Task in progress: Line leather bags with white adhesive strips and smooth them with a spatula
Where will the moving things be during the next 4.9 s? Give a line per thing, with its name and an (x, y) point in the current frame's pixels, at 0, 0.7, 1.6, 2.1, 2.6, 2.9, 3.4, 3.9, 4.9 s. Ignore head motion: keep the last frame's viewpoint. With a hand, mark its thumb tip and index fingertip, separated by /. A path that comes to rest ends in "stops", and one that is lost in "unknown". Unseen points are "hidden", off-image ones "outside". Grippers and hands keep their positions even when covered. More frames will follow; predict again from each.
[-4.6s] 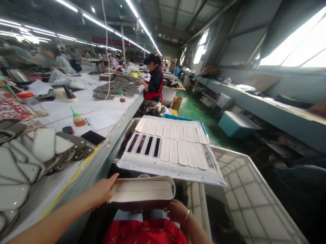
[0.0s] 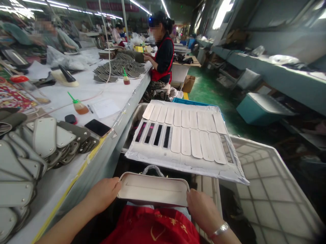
brown leather bag with white lining: (153, 190) (152, 191) (153, 192) (147, 193) (145, 192) (145, 191) (144, 192) (155, 191) (150, 192)
right hand: (190, 194)/(190, 203) (188, 192)/(190, 205) (186, 191)/(190, 205) (191, 190)/(190, 206) (190, 195)/(191, 205) (188, 196)/(189, 204) (187, 191)/(190, 197) (182, 191)/(188, 198) (184, 191)/(192, 199)

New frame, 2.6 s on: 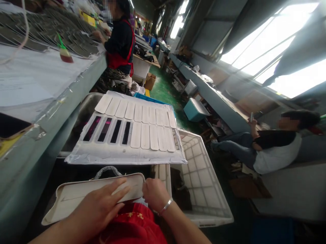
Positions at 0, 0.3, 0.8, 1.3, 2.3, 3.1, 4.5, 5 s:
brown leather bag with white lining: (94, 197) (94, 196) (93, 198) (108, 192) (102, 194) (108, 199) (95, 197) (93, 199)
left hand: (118, 204)/(127, 189) (120, 201)/(136, 191) (121, 200)/(136, 192) (76, 193)/(78, 187) (66, 194)/(54, 204) unknown
right hand: (145, 184)/(145, 192) (143, 185)/(144, 191) (142, 181)/(146, 185) (137, 182)/(143, 187) (140, 182)/(146, 186) (137, 186)/(136, 186) (100, 181)/(95, 179) (71, 186)/(70, 185)

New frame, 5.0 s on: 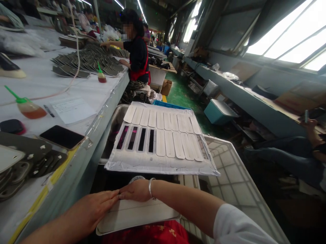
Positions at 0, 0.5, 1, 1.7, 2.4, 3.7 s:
brown leather bag with white lining: (137, 213) (144, 206) (135, 207) (136, 207) (134, 206) (138, 205)
left hand: (106, 208)/(123, 198) (119, 209)/(134, 201) (161, 222)/(167, 216) (162, 217)/(164, 217) (162, 212)/(161, 217) (140, 215)/(141, 213)
right hand: (119, 198)/(116, 195) (169, 193)/(163, 186) (180, 221)/(179, 222) (179, 217)/(185, 212) (167, 212)/(163, 224) (148, 212)/(142, 226)

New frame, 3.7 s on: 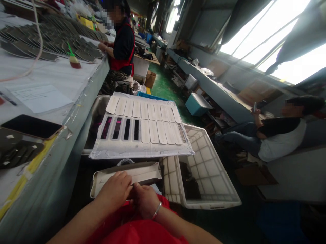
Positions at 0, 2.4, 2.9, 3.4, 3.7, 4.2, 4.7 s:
brown leather bag with white lining: (126, 180) (122, 177) (122, 177) (122, 177) (126, 182) (134, 179) (131, 185)
yellow plastic spatula: hidden hidden outside (143, 197) (174, 170) (163, 160) (164, 160)

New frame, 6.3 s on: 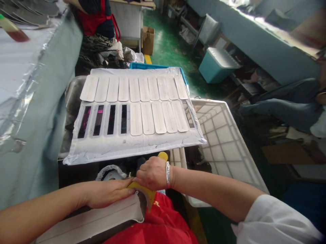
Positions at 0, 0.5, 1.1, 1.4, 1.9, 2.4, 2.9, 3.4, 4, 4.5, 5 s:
brown leather bag with white lining: (97, 220) (94, 220) (98, 219) (102, 218) (100, 208) (97, 208) (102, 213) (102, 217) (98, 212) (101, 209) (88, 200)
yellow plastic spatula: (148, 186) (150, 191) (152, 198) (153, 197) (155, 199) (146, 175) (149, 178) (156, 191) (162, 184) (162, 198) (167, 221)
left hand: (135, 189)/(142, 183) (139, 183)/(148, 183) (140, 190)/(143, 188) (142, 192)/(143, 188) (135, 203)/(139, 182) (132, 186)/(137, 187) (134, 189)/(136, 188) (140, 190)/(147, 182) (133, 187)/(142, 184) (130, 188)/(140, 188) (132, 226)/(138, 179)
right hand: (133, 182)/(143, 178) (137, 180)/(145, 179) (140, 184)/(146, 184) (142, 187)/(148, 188) (144, 192)/(149, 188) (129, 179)/(138, 171) (133, 182)/(141, 173) (144, 182)/(150, 179) (147, 179)/(156, 176) (151, 188)/(158, 186) (164, 215)/(169, 219)

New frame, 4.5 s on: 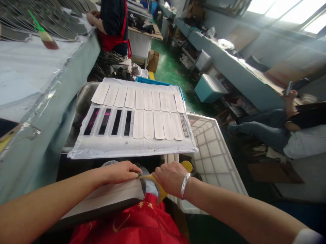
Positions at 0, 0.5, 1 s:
brown leather bag with white lining: (102, 200) (88, 201) (86, 207)
yellow plastic spatula: (162, 184) (164, 206) (153, 208)
left hand: (138, 175)/(144, 177) (138, 204)/(142, 170) (134, 198)/(148, 170)
right hand: (154, 175)/(159, 176) (162, 200)/(166, 205) (151, 213)/(154, 204)

